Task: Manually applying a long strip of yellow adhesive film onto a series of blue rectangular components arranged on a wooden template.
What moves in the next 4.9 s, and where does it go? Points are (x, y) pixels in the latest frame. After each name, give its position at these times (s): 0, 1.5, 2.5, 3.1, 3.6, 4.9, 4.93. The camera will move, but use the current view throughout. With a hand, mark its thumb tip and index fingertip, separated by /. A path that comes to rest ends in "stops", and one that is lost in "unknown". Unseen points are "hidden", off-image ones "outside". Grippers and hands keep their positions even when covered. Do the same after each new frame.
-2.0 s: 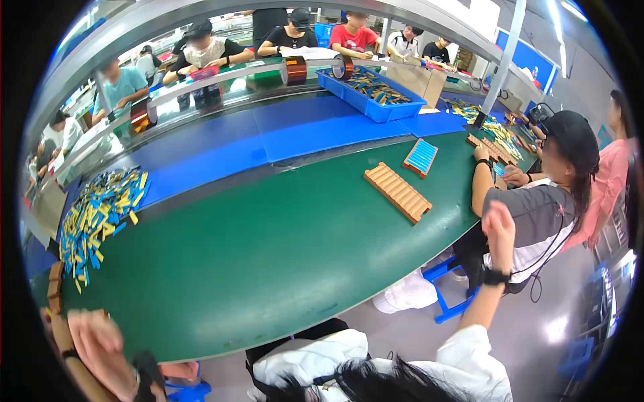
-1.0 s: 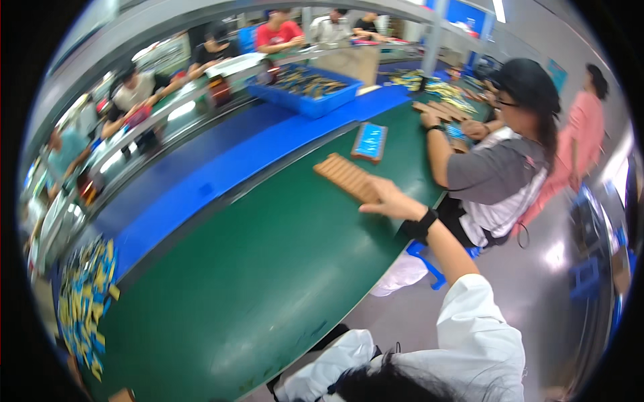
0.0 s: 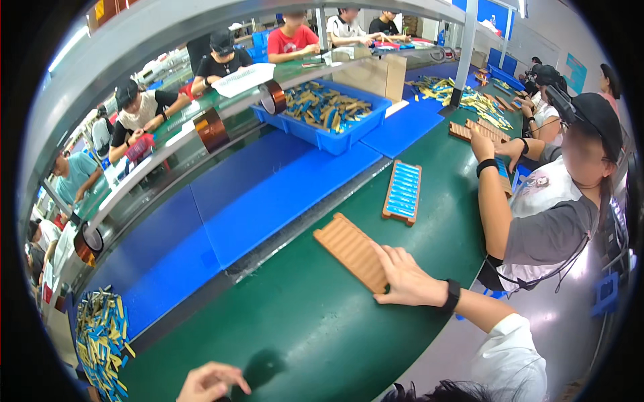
empty grooved wooden template: (354, 251) (444, 229) stops
wooden template with blue components: (402, 191) (382, 206) (235, 349) stops
narrow amber tape roll: (90, 242) (90, 242) (90, 242) (90, 242) (106, 216) (136, 183) (135, 184)
left hand: (226, 385)/(237, 372) (176, 357)/(182, 349) (149, 303)/(150, 299) (88, 250)/(91, 248) (85, 249)/(85, 246) (130, 192)/(136, 190) (131, 193)/(137, 192)
right hand: (379, 296)/(379, 241) (408, 205)/(374, 188) (240, 361)/(212, 319) (118, 267)/(116, 241) (101, 222)/(105, 218) (141, 197)/(141, 203) (141, 198)/(140, 204)

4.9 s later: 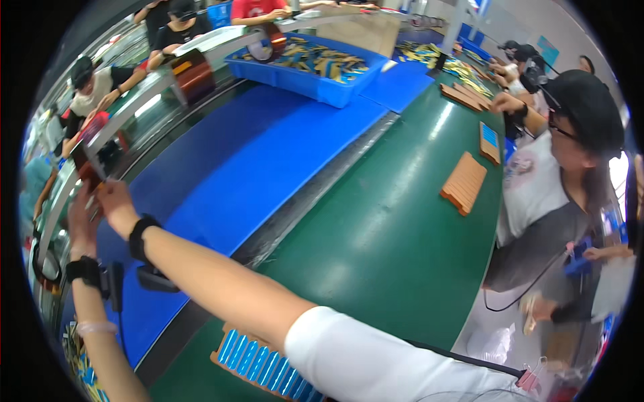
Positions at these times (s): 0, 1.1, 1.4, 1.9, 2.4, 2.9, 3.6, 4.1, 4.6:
long yellow adhesive film strip: (94, 189) (142, 299) outside outside (198, 326) (198, 311) (194, 340) (201, 334) (165, 307)
left hand: (86, 182)/(94, 179) (209, 326)/(225, 322) outside/(336, 401) outside outside outside outside outside outside
right hand: (99, 185)/(99, 194) (222, 339)/(227, 351) outside outside (384, 362)/(372, 351) (386, 360)/(370, 350) (381, 358)/(366, 345) (375, 359)/(360, 345) (363, 361)/(351, 347)

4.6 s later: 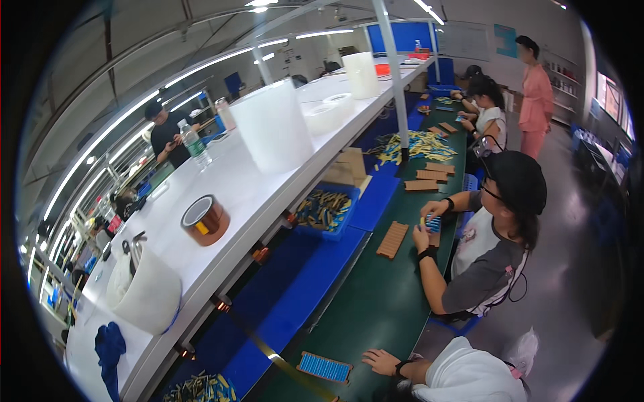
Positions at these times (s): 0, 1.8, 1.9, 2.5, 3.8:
long yellow adhesive film strip: (270, 354) (285, 352) (285, 351) (295, 342) (289, 347)
left hand: outside/(339, 398) (363, 398)/(353, 389) (363, 398)/(353, 389) (366, 392)/(354, 385) (355, 396)/(347, 389)
right hand: (373, 368)/(363, 359) (356, 347)/(351, 345) (351, 346)/(345, 343) (164, 332)/(144, 333) (98, 341)/(106, 333)

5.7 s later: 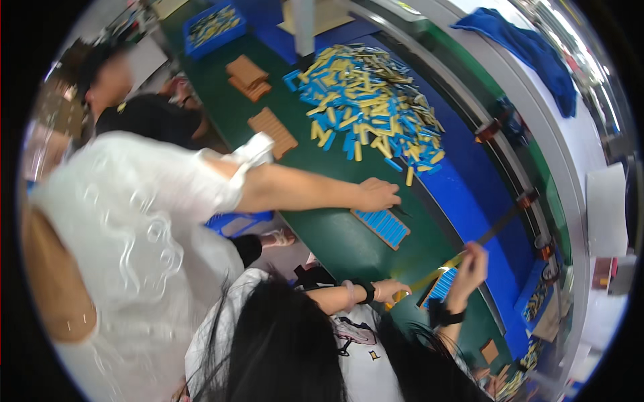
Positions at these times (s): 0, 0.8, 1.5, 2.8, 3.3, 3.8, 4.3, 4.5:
long yellow adhesive film strip: (458, 258) (480, 260) (459, 253) (461, 260) (468, 273) (468, 268) (474, 263) (474, 264)
small black snips: (399, 209) (400, 194) (432, 342) (426, 320) (461, 332) (453, 325) (448, 326) (448, 328)
crumpled yellow film scrap: hidden hidden hidden hidden (398, 328) (376, 318) (521, 218) (579, 158)
left hand: (396, 300)/(409, 289) (543, 85)/(549, 60) (398, 303)/(402, 296) (397, 312)/(408, 303) (408, 329)/(424, 318) (385, 319)/(398, 305) (532, 215)/(532, 207) (592, 152)/(585, 137)
right hand: (471, 256)/(471, 249) (389, 197)/(390, 193) (421, 336)/(418, 328) (409, 318)/(412, 316) (434, 319)/(429, 320) (426, 312)/(423, 315) stops

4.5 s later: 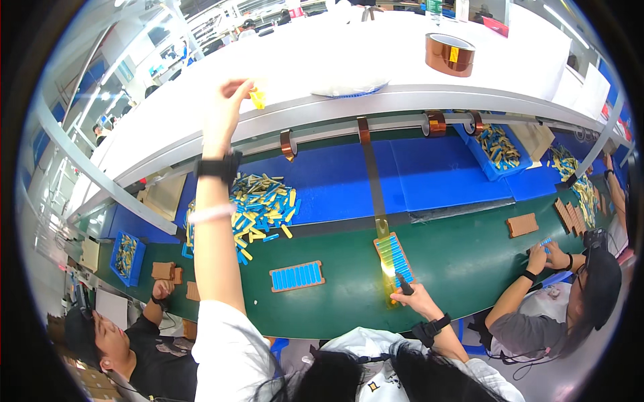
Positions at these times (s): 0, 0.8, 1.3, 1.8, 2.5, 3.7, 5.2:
wooden template with blue components: (297, 276) (297, 276) (297, 276) (297, 276) (297, 276) (297, 276) (282, 284)
long yellow adhesive film strip: (381, 221) (380, 223) (376, 226) (373, 220) (366, 243) (378, 247) (392, 240)
small black snips: (404, 285) (403, 285) (406, 283) (425, 59) hidden hidden hidden
left hand: (250, 84)/(248, 84) (280, 166)/(274, 157) (378, 292)/(378, 291) (375, 294)/(375, 294) (365, 294)/(367, 296) (385, 286)/(384, 285) (293, 311)/(256, 288)
right hand: (392, 296)/(397, 298) (391, 297)/(395, 299) (401, 283)/(405, 280) (436, 72)/(434, 64) (406, 140)/(409, 138) (392, 281)/(388, 278) (398, 275)/(393, 272)

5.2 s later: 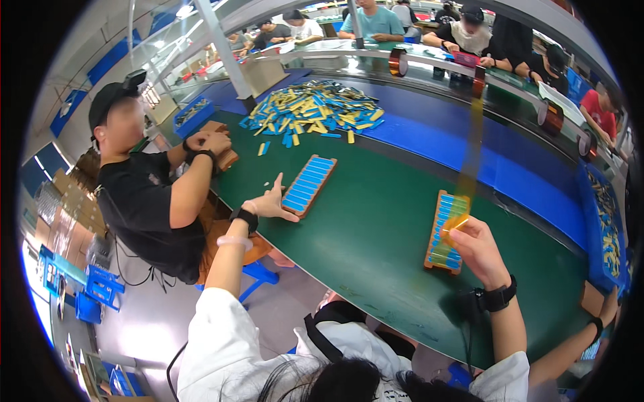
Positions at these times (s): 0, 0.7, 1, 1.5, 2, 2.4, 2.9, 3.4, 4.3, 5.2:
wooden template with blue components: (448, 232) (448, 232) (448, 232) (448, 232) (448, 232) (436, 229) (417, 239) (420, 238) (418, 231) (418, 231)
long yellow adhesive film strip: (470, 171) (480, 195) (473, 184) (476, 181) (471, 199) (455, 208) (457, 188) (466, 171) (463, 192) (454, 208)
left hand: (296, 221)/(279, 174) (337, 335)/(340, 332) unknown
right hand: (453, 232)/(447, 226) (476, 243)/(471, 240) (458, 264)/(461, 265) (457, 266)/(459, 270) (464, 249)/(458, 247) (445, 243)/(441, 244) (438, 250)/(433, 254) (431, 248)/(427, 247) (437, 236)/(433, 234) (439, 252)/(440, 236)

